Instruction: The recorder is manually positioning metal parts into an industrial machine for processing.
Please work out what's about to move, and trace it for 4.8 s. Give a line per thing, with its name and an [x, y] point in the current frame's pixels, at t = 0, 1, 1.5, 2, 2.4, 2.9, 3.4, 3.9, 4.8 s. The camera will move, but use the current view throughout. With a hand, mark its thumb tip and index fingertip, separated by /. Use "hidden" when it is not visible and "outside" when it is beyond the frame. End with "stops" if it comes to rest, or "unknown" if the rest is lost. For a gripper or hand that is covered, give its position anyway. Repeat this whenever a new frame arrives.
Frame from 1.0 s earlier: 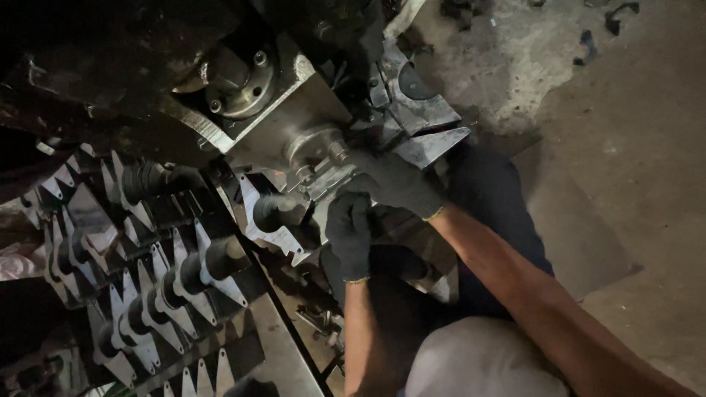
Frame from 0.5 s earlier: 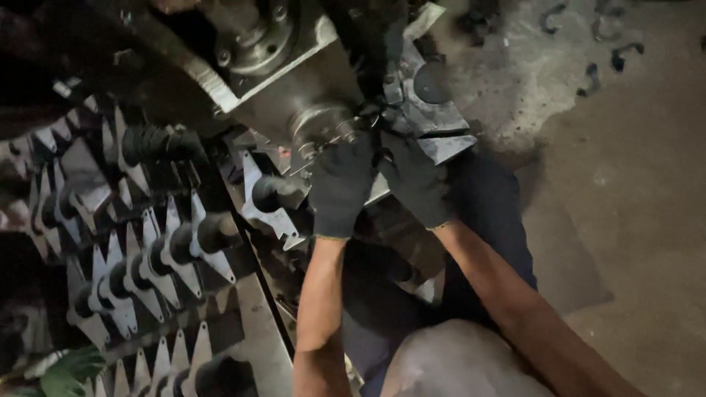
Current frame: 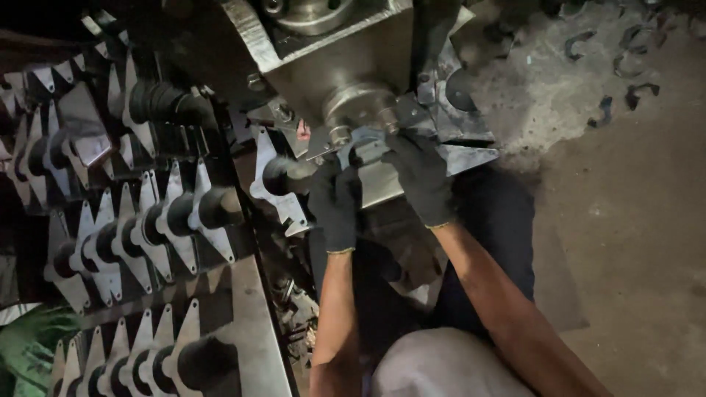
flat metal bracket plate with curved notch: [365, 139] [389, 146] [463, 91] [432, 98] stops
flat metal bracket plate with curved notch: [261, 187] [261, 187] [254, 167] [339, 172] [337, 169] [356, 162] [354, 160] [395, 123] [395, 121]
left hand: [347, 174]/[337, 165] [303, 179]/[290, 167] [255, 178]/[251, 184] [349, 183]/[343, 197] [345, 206]/[344, 193] [358, 184]/[334, 159] [355, 192]/[360, 181] [359, 195]/[358, 178] [384, 151]/[401, 126]
right hand: [396, 157]/[392, 139] [386, 151]/[395, 144] [434, 124]/[437, 106] [383, 201]/[376, 186] [366, 182]/[367, 178] [394, 157]/[381, 157] [377, 189]/[368, 189] [361, 182]/[359, 173] [409, 158]/[414, 136]

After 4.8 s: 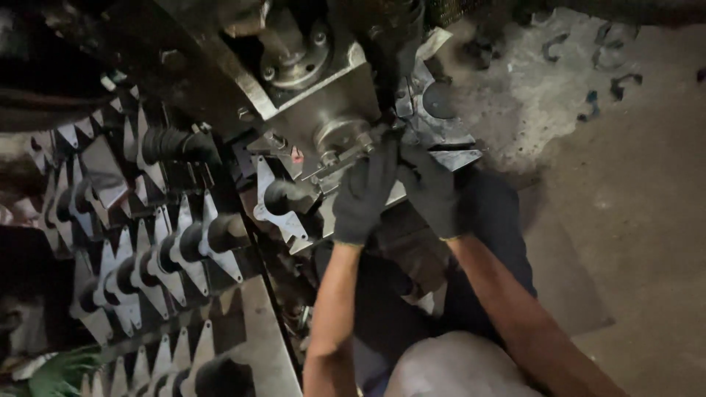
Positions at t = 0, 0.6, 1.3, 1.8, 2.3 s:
flat metal bracket plate with curved notch: [384, 135] [359, 150] [374, 165] [413, 123] [413, 123]
flat metal bracket plate with curved notch: [265, 210] [265, 210] [265, 210] [268, 195] [304, 218]
left hand: [375, 163]/[388, 139] [344, 190]/[334, 179] [344, 191]/[339, 179] [268, 205]/[252, 211] [288, 201]/[286, 206]
right hand: [400, 168]/[403, 147] [397, 167]/[386, 152] [396, 164]/[393, 153] [396, 157]/[393, 144] [384, 212]/[380, 204]

